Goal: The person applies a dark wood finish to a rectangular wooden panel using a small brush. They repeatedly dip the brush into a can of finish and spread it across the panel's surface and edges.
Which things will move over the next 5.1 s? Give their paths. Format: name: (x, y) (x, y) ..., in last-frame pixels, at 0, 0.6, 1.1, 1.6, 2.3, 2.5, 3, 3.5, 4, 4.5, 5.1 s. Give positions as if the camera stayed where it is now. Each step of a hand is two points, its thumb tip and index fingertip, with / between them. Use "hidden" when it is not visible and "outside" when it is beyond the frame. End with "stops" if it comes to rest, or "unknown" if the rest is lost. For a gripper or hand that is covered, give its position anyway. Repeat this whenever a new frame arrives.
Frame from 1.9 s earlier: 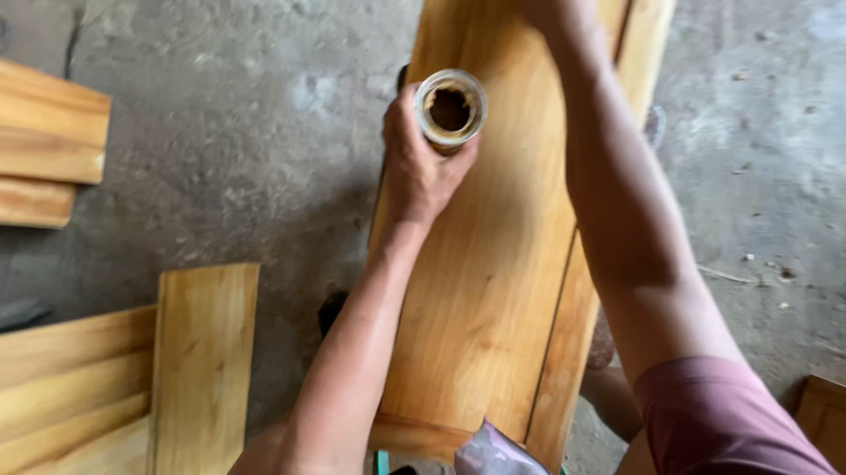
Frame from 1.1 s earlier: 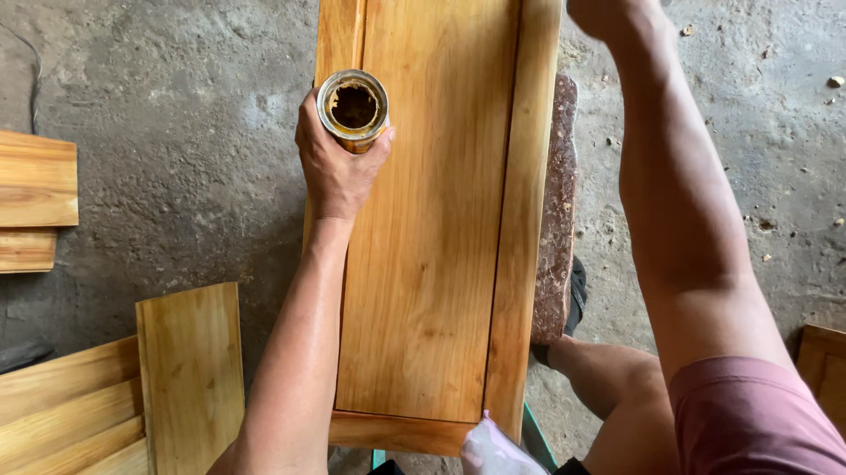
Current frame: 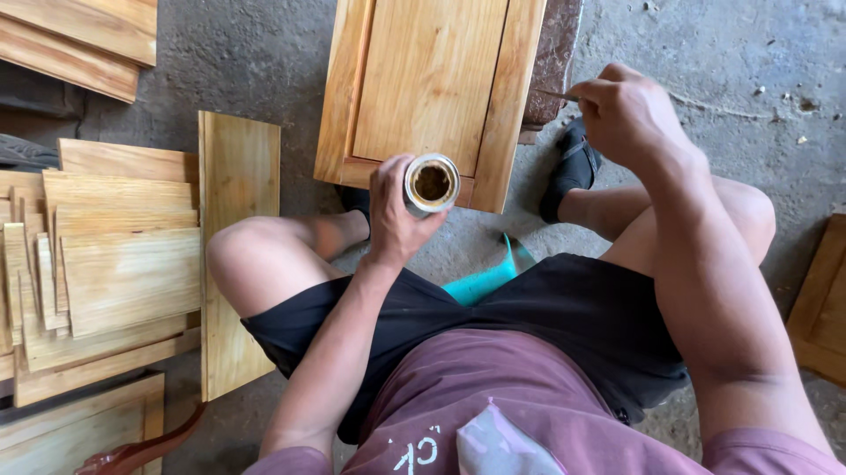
small open can of dark finish: (431, 185) (417, 176) (426, 175) (442, 165) (425, 159) (423, 160) (424, 159) (436, 155) (545, 68) (647, 55) (681, 45)
small thin blade-like applicator: (558, 95) (531, 145) (528, 145) (534, 118) (543, 87) (536, 73) (528, 62) (448, 148) (561, 53) (688, 24) (634, 51)
framed wooden door panel: (430, 86) (430, 86) (430, 86) (430, 86) (430, 86) (430, 86) (430, 86) (430, 86) (423, 84) (438, 69) (363, 43)
left hand: (447, 201)/(411, 157) (442, 193)/(394, 153) (446, 191)/(402, 149) (447, 186)/(422, 133) (441, 178)/(399, 131) (442, 180)/(398, 133) (444, 181)/(400, 133) (449, 180)/(406, 131) (468, 232)/(430, 146) (465, 203)/(487, 164) (259, 121)/(259, 95)
right hand: (586, 97)/(567, 95) (556, 141)/(540, 134) (551, 152)/(533, 145) (465, 177)/(453, 166) (569, 93)/(554, 89) (560, 89)/(544, 74) (556, 81)/(540, 69) (439, 180)/(456, 127) (535, 78)/(585, 46) (659, 49)/(691, 27) (712, 27)/(743, 11)

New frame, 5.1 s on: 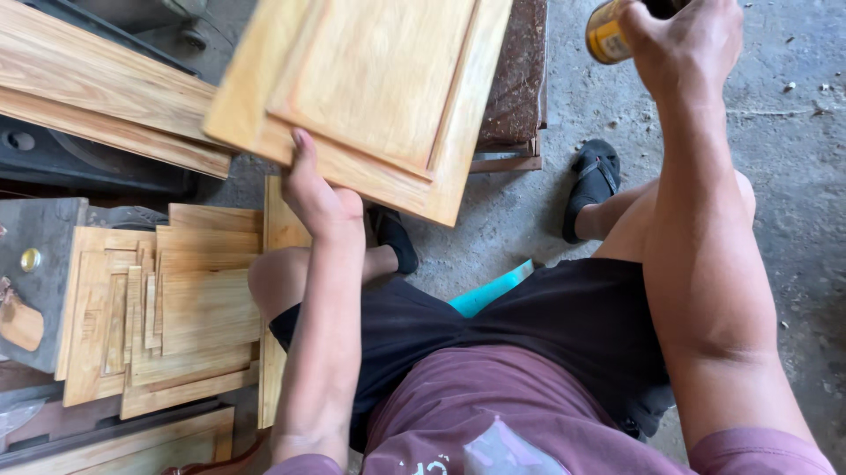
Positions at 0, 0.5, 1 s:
small open can of dark finish: (617, 29) (547, 79) (433, 195)
small thin blade-like applicator: (582, 43) (554, 65) (434, 187)
framed wooden door panel: (377, 79) (435, 137) (416, 126)
left hand: (297, 131)/(300, 118) (436, 223)/(444, 231) (451, 210)/(409, 180)
right hand: (634, 9)/outside (542, 85)/(575, 50) (437, 223)/(442, 160)

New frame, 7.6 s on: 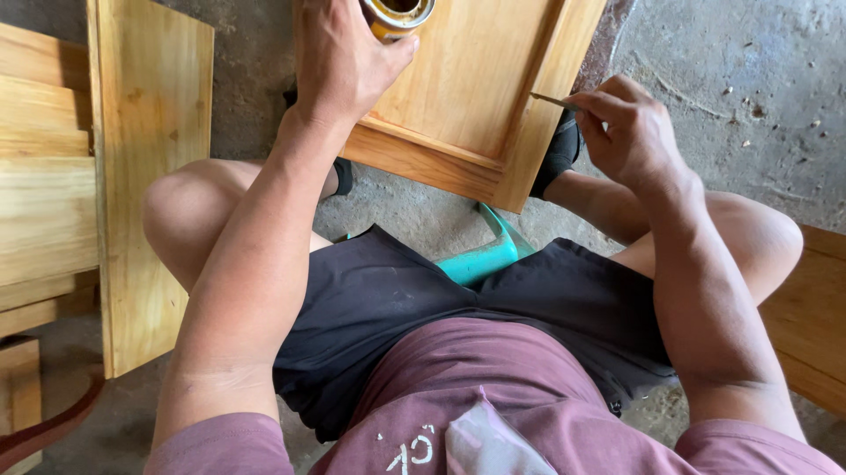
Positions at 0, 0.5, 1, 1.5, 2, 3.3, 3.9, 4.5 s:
small open can of dark finish: hidden (417, 96) (430, 220) (427, 218) (342, 85) (387, 70) (387, 57) (387, 64)
small thin blade-like applicator: (558, 103) (580, 93) (563, 74) (586, 120) (479, 148) (533, 80) (540, 73) (511, 116)
framed wooden door panel: (456, 79) (456, 79) (456, 79) (508, 71) (519, 39) (452, 45) stops
right hand: (581, 102)/(572, 100) (580, 112)/(592, 104) (557, 91)/(587, 84) (567, 127)/(576, 162) (453, 151)/(455, 167) (558, 109)/(551, 86) (559, 102)/(556, 80) (539, 131)/(529, 117)

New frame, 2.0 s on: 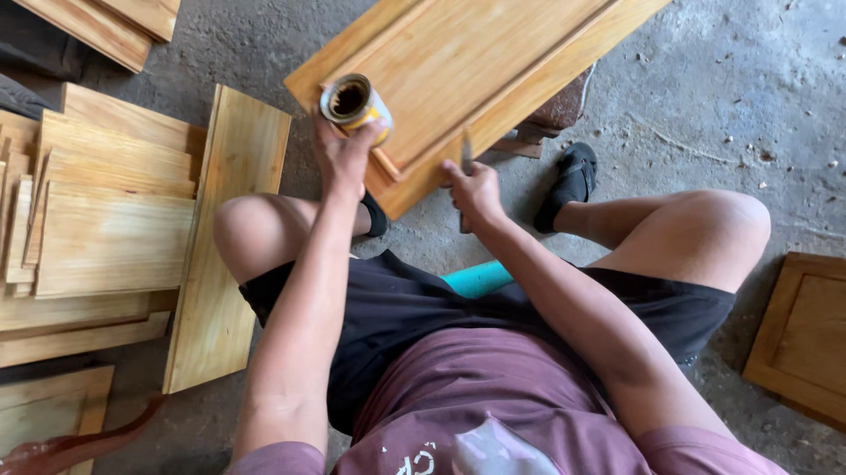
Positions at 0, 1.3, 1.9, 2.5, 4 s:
small open can of dark finish: (356, 107) (386, 99) (385, 88) (385, 93) (392, 95)
small thin blade-like applicator: (467, 161) (502, 108) (506, 103) (487, 134) (482, 138)
framed wooden door panel: (469, 66) (410, 57) stops
left hand: (380, 124)/(338, 92) (414, 116)/(367, 85) (414, 108)/(367, 77) stops
right hand: (446, 164)/(450, 179) (525, 127)/(516, 111) (524, 122)/(519, 106) (509, 141)/(499, 132) (497, 151)/(486, 141)

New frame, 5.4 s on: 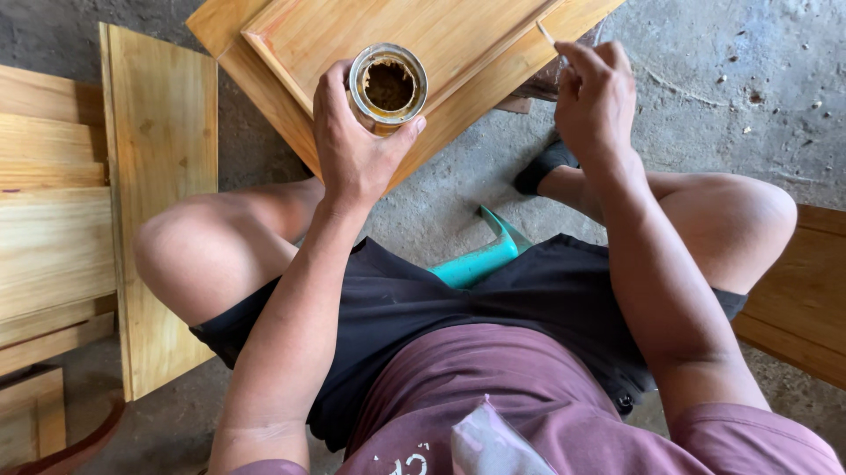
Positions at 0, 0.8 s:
small open can of dark finish: (387, 88) (470, 203)
left hand: (418, 117)/(358, 65) (478, 233)/(447, 173)

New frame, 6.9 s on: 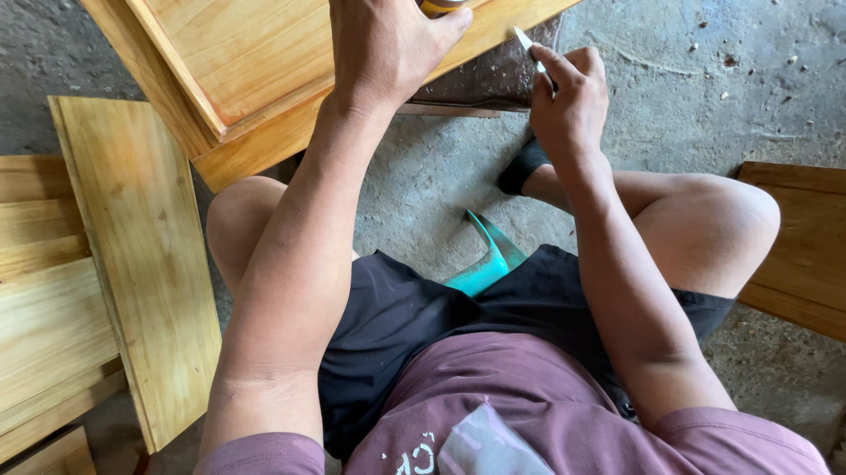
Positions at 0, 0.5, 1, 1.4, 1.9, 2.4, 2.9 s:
small thin blade-like applicator: (530, 49) (526, 47) (497, 64) (589, 12) outside outside outside
right hand: (537, 78)/(531, 51) (536, 78)/(531, 50) (529, 76)/(517, 57) (597, 41)/(591, 24) (640, 15)/outside (600, 19)/outside (629, 15)/outside

